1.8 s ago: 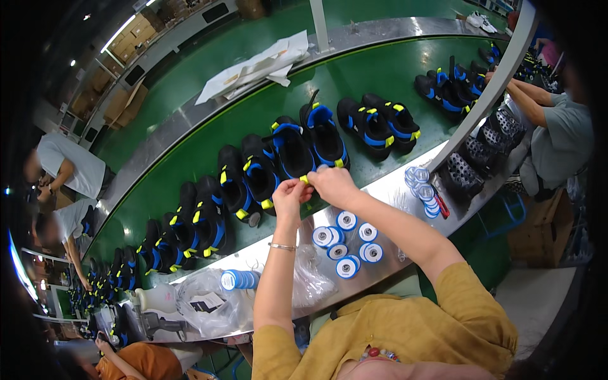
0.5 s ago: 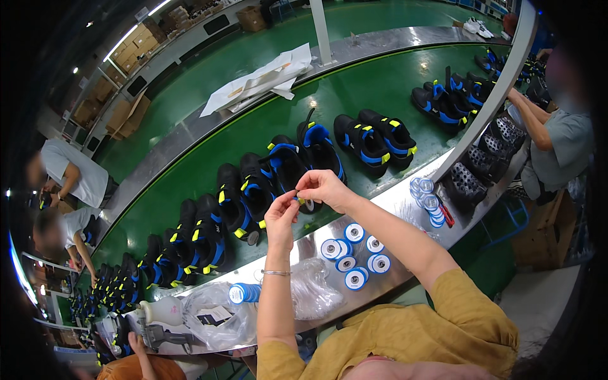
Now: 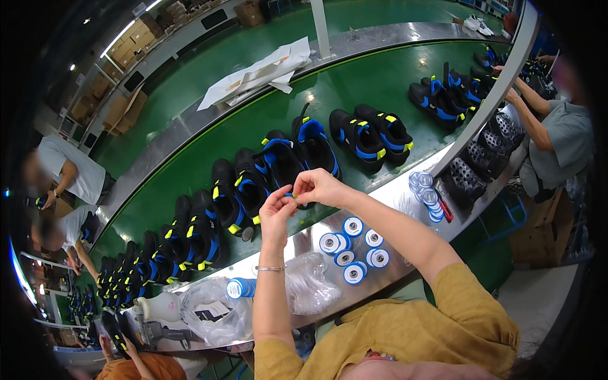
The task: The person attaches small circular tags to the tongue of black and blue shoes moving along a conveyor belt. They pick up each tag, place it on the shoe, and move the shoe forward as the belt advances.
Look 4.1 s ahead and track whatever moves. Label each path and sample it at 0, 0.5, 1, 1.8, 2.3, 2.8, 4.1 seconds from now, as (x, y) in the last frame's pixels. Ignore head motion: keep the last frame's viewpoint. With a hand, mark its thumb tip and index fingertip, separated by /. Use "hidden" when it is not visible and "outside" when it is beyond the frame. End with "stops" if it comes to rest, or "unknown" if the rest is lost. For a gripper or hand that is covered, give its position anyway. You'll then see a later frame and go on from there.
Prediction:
black and blue shoe: (282, 163) (282, 163) (282, 163) (340, 151) (334, 163) (332, 167) (337, 156)
black and blue shoe: (315, 147) (315, 147) (320, 148) (401, 108) stops
round blue and white tag: (304, 203) (302, 206) (305, 194) (341, 203) stops
left hand: (295, 202)/(290, 187) (294, 203)/(290, 190) (306, 190)/(296, 184) (360, 173)/(343, 172) (326, 150)/(335, 139) (326, 155)/(336, 150) (334, 168)/(322, 151)
right hand: (296, 202)/(297, 195) (296, 204)/(295, 198) (317, 184)/(317, 176) (357, 145)/(364, 142) (346, 141)/(351, 141) (339, 140)/(345, 142) (348, 170)/(342, 160)

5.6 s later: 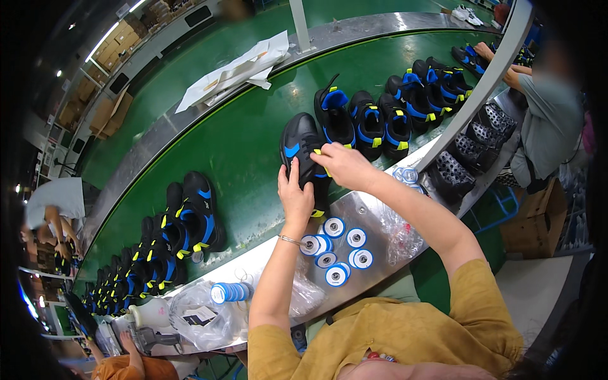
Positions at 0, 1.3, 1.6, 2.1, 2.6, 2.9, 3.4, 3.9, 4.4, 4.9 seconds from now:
black and blue shoe: (303, 156) (251, 187) stops
black and blue shoe: (334, 117) (322, 155) (319, 153) (318, 156) (319, 154) (320, 149) (313, 153) (303, 158) (291, 161) (290, 175)
left hand: (303, 183)/(295, 159) (305, 163)/(298, 144) (306, 168)/(300, 150) (304, 167)/(294, 148) (311, 155)/(311, 153) (305, 168)/(307, 160) (292, 183)/(296, 172) (280, 179)/(283, 167) (306, 171)/(300, 158) (405, 223)/(402, 208)
right hand: (328, 168)/(315, 156) (333, 151)/(325, 143) (315, 153)/(308, 148) (319, 163)/(311, 158) (335, 135)/(335, 130) (310, 131)/(309, 133) (328, 166)/(324, 166) (335, 190)/(332, 183) (393, 186)/(392, 177) (394, 184)/(393, 182)

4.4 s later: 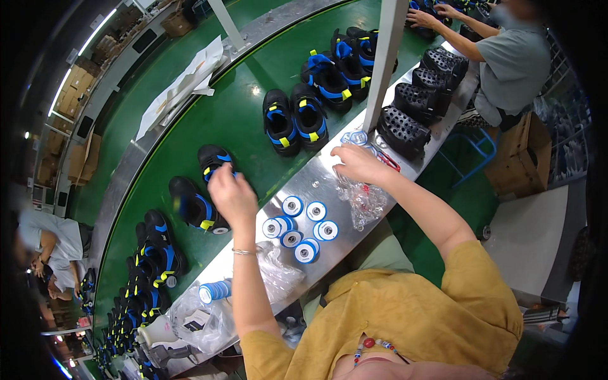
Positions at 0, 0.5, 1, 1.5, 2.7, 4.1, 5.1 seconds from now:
black and blue shoe: (219, 171) (219, 188) stops
black and blue shoe: (279, 122) (279, 122) (279, 122) (279, 122) (279, 122) (279, 122) (269, 141)
round blue and white tag: hidden hidden hidden (320, 207) (320, 198) (307, 186) (301, 154)
left hand: (240, 174)/(230, 164) (359, 198)/(352, 184) (368, 205)/(357, 185) (350, 206)/(349, 206) (318, 193)/(315, 195) (296, 172)/(297, 174) (297, 151)/(297, 153)
right hand: (337, 163)/(335, 154) (342, 160)/(341, 158) (350, 113)/(349, 112) (343, 187)/(341, 182) (344, 187)/(343, 192) (306, 177)/(307, 178) (301, 148)/(301, 147)

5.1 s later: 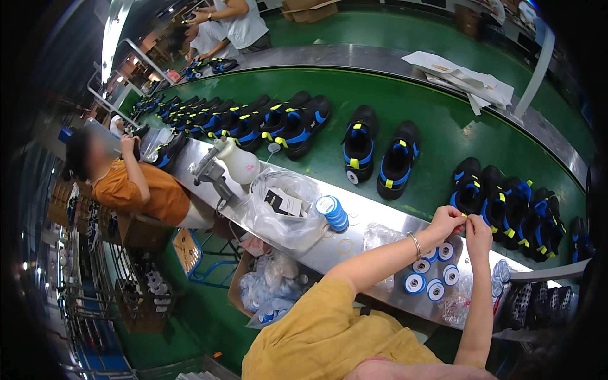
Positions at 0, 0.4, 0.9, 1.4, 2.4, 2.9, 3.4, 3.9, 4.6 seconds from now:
round blue and white tag: (465, 223) (471, 215) (455, 219) (459, 219) (454, 220) stops
left hand: (465, 216)/(463, 218) (452, 211)/(453, 213) (444, 207)/(442, 206) (454, 200)/(457, 197) (452, 213)/(456, 200) stops
right hand: (469, 220)/(470, 218) (458, 223)/(459, 223) (461, 225)/(463, 221) (467, 206)/(468, 205) (454, 213)/(457, 204) (455, 218)/(457, 209) (455, 218)/(458, 211) (456, 220)/(460, 215) (458, 220)/(460, 208)

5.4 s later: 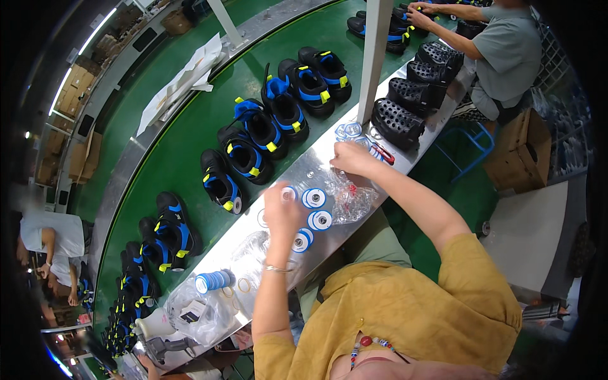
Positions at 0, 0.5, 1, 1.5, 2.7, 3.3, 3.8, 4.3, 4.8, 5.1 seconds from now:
round blue and white tag: hidden hidden hidden (322, 191) (305, 180) (301, 162) (300, 166) (296, 168) (286, 166) (280, 165)
left hand: (292, 194)/(285, 184) (354, 189)/(345, 172) (345, 172)/(336, 159) (354, 173)/(346, 158) (306, 179)/(300, 169) (301, 159)/(300, 153) (295, 162)/(293, 160) (288, 162)/(288, 165) (266, 164)/(262, 164) (262, 163)/(262, 163)
right hand: (336, 161)/(338, 155) (337, 152)/(333, 148) (314, 137)/(316, 137) (313, 131)/(317, 130) (325, 148)/(326, 149) (306, 156)/(308, 155) (301, 153)/(303, 153) (297, 159)/(296, 160) (292, 156)/(292, 158) (282, 157)/(285, 160)

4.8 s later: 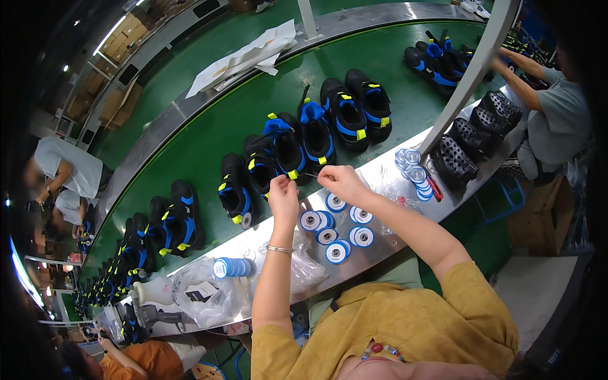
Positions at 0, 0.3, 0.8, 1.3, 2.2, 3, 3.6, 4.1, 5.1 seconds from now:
black and blue shoe: (288, 147) (288, 147) (288, 147) (288, 147) (288, 147) (288, 147) (288, 147) (279, 146) (320, 123)
black and blue shoe: (317, 134) (317, 134) (317, 134) (317, 134) (317, 134) (317, 134) (317, 134) (307, 141) (347, 131)
black and blue shoe: (345, 114) (345, 114) (345, 114) (345, 114) (345, 114) (345, 114) (345, 114) (331, 112) (386, 87)
black and blue shoe: (371, 104) (371, 104) (371, 104) (371, 104) (371, 104) (371, 104) (371, 104) (360, 108) (408, 85)
round blue and white tag: (312, 189) (306, 185) (298, 179) (296, 182) (291, 187) (291, 188) (288, 189) hidden hidden
left hand: (291, 178)/(287, 176) (288, 176)/(288, 174) (282, 180)/(283, 183) (290, 174)/(290, 176) (286, 184)/(282, 169) (288, 187)/(283, 171) (287, 187)/(280, 171) (311, 179)/(299, 157) (322, 135)/(309, 123)
right hand: (321, 179)/(321, 180) (311, 176)/(313, 179) (303, 172)/(302, 168) (294, 168)/(295, 168) (286, 179)/(286, 174) (290, 184)/(289, 177) (288, 188)/(287, 181) (333, 147)/(328, 142) (329, 127)/(330, 122)

